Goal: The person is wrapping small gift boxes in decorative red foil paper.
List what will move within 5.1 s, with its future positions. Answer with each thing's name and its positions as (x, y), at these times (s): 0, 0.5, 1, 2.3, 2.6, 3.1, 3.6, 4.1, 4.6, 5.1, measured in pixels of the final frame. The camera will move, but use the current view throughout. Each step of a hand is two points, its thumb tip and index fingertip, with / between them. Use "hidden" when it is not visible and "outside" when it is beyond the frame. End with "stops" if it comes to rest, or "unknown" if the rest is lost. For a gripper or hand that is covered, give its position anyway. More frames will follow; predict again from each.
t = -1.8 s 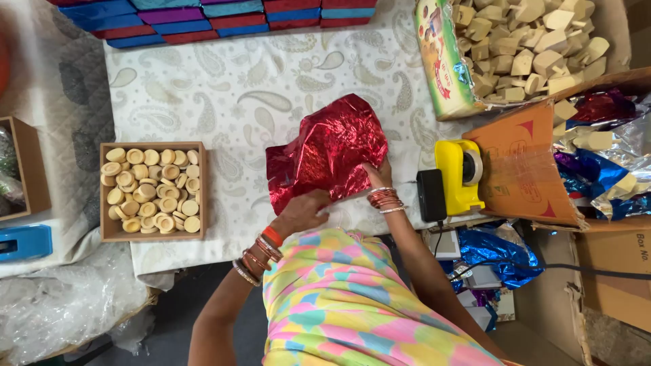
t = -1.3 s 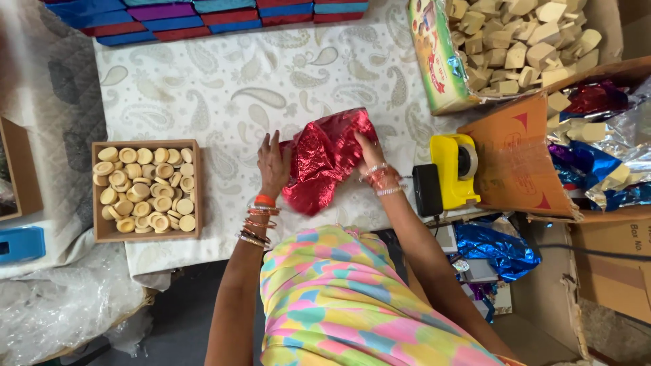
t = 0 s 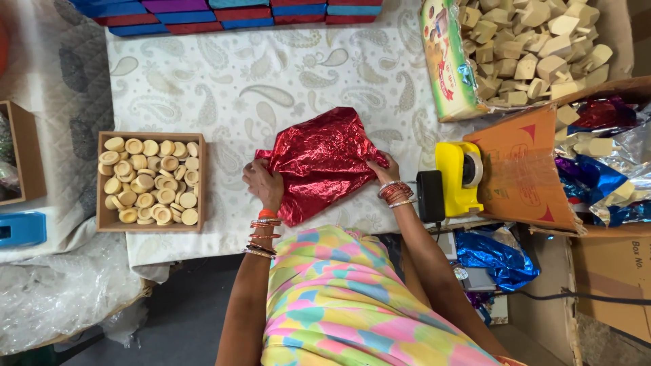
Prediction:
red and silver foil sheet: (321, 163) (309, 151) (309, 148) (314, 160) (314, 164) (313, 161) (319, 149) (327, 180) (336, 177) (337, 168)
small flat gift box: hidden (334, 180) (334, 178) hidden hidden hidden (320, 161) (326, 164) stops
left hand: (273, 174)/(265, 162) (309, 154)/(302, 139) (302, 158)/(293, 144) (306, 181)/(298, 162) (304, 184)/(304, 175) (304, 165)/(313, 169) (276, 143)/(302, 138) (296, 156)/(304, 163) (310, 149)/(304, 160) (296, 154)/(293, 152)
right hand: (368, 160)/(373, 151) (347, 147)/(353, 126) (351, 139)/(355, 124) (320, 174)/(316, 150) (329, 160)/(339, 137) (334, 159)/(338, 149) (336, 161)/(344, 135) (355, 161)/(349, 157) (352, 132)/(354, 144) (362, 126)/(360, 119)

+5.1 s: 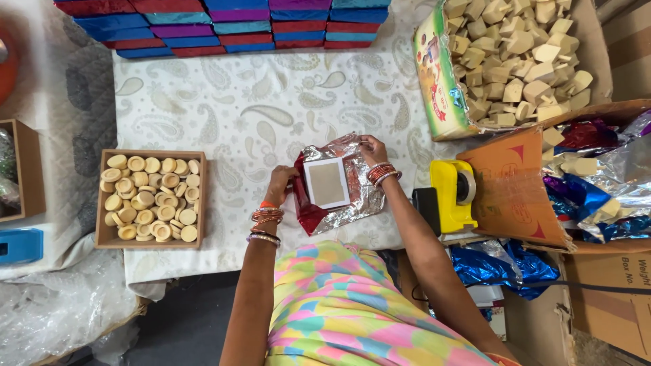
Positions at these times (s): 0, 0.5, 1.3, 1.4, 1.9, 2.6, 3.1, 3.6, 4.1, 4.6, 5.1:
red and silver foil sheet: (336, 185) (331, 175) (326, 175) (318, 176) (319, 182) (325, 185) (322, 184) (324, 180) stops
left hand: (297, 171)/(294, 169) (269, 169)/(259, 155) (262, 166)/(259, 169) (252, 181)/(250, 180) (293, 235)/(290, 234) (293, 148)/(291, 128) (307, 144)/(304, 124) (317, 139)/(313, 134) (319, 144)/(322, 133) (289, 232)/(298, 221) (306, 244)/(304, 226)
right hand: (360, 145)/(358, 138) (375, 142)/(376, 131) (308, 214)/(308, 207) (311, 218)/(311, 212) (376, 206)/(376, 198) (323, 215)/(307, 163) (327, 215)/(309, 168) (332, 213)/(309, 170) (327, 214)/(313, 168) (361, 242)/(353, 215) (354, 238)/(350, 215)

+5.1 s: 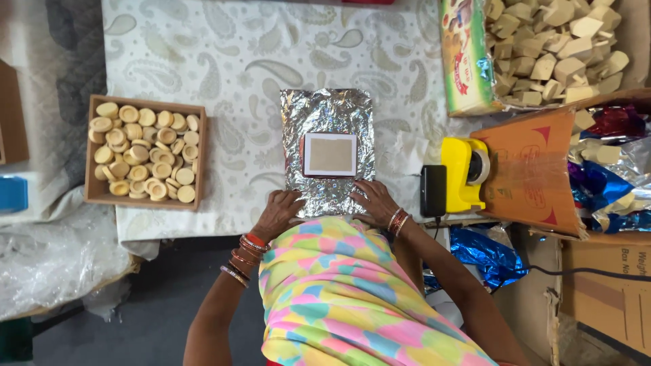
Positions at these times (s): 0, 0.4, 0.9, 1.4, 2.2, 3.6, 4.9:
red and silver foil sheet: (329, 153) (326, 150) (324, 140) (324, 139) (319, 138) (325, 161) (330, 160)
small flat gift box: (331, 155) (331, 155) (331, 155) (331, 155) (323, 137) (325, 161) (320, 153)
left hand: (303, 221)/(303, 202) (303, 212)/(302, 208) (295, 165)/(293, 165) (297, 146)/(295, 132) (295, 145)/(295, 137) (318, 168)/(314, 151) (319, 157)/(270, 130)
right hand: (353, 218)/(351, 194) (359, 199)/(355, 193) (360, 162)/(362, 157) (363, 150)/(360, 150) (353, 142)/(364, 128) (330, 177)/(333, 159) (325, 136)/(326, 134)

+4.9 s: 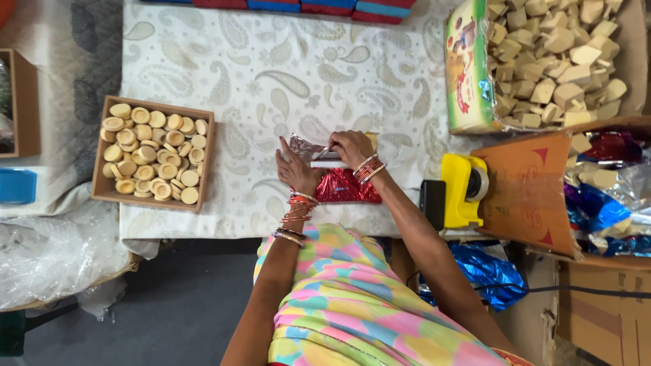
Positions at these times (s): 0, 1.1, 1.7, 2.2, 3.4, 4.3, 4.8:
left hand: (325, 168)/(279, 138) (310, 168)/(304, 140) (302, 156)/(305, 160) (289, 145)/(296, 142) (326, 178)/(337, 165) (320, 187)/(324, 181) (302, 143)/(285, 149)
right hand: (333, 147)/(334, 145) (331, 180)/(328, 180) (331, 182)/(328, 180) (329, 181)/(326, 180) (370, 176)/(365, 173) (343, 197)/(333, 182) (344, 198)/(333, 181)

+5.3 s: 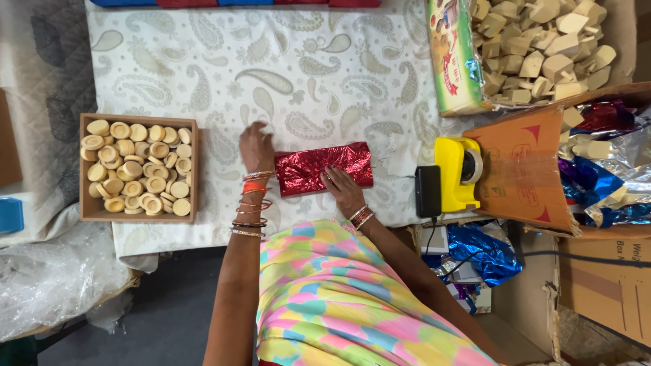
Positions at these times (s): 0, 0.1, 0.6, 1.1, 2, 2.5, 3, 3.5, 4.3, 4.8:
red and silver foil sheet: (323, 169) (324, 168) (318, 150) (319, 151) (337, 150) (336, 143) (315, 137) (309, 137) (307, 132) (303, 134)
left hand: (267, 137)/(260, 128) (296, 134)/(293, 121) (316, 176)/(314, 159) (314, 174)/(315, 160) (329, 171)/(331, 162) (329, 170)/(329, 156) (310, 158)/(314, 144) (304, 156)/(305, 145) (159, 240)/(159, 240) (142, 232)/(146, 241)
right hand: (335, 187)/(323, 172) (335, 185)/(322, 170) (330, 173)/(319, 160) (328, 175)/(319, 159) (441, 222)/(458, 221) (438, 226)/(447, 226) (318, 161)/(321, 134) (313, 158)/(310, 140) (311, 154)/(309, 136) (306, 155)/(304, 137)

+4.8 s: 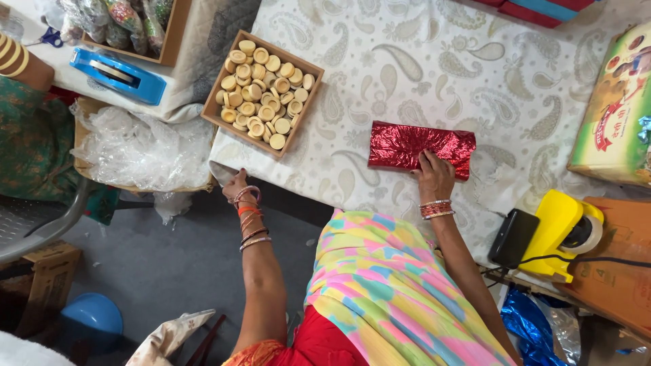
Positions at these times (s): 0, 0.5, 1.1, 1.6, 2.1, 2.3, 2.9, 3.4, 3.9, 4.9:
left hand: (242, 169)/(242, 177) (253, 157)/(252, 156) (410, 170)/(408, 161) (401, 160)/(396, 150) (405, 150)/(405, 148) (407, 151)/(409, 145) (403, 134)/(405, 129) (405, 143)/(406, 132) (404, 159)/(409, 132) (405, 144)/(409, 133)
right hand: (413, 170)/(421, 153) (412, 172)/(422, 153) (415, 172)/(418, 159) (410, 175)/(418, 160) (413, 173)/(418, 158) (411, 175)/(418, 158) (409, 176)/(418, 160) (408, 178)/(418, 161) (410, 177)/(418, 160) (417, 177)/(409, 158)

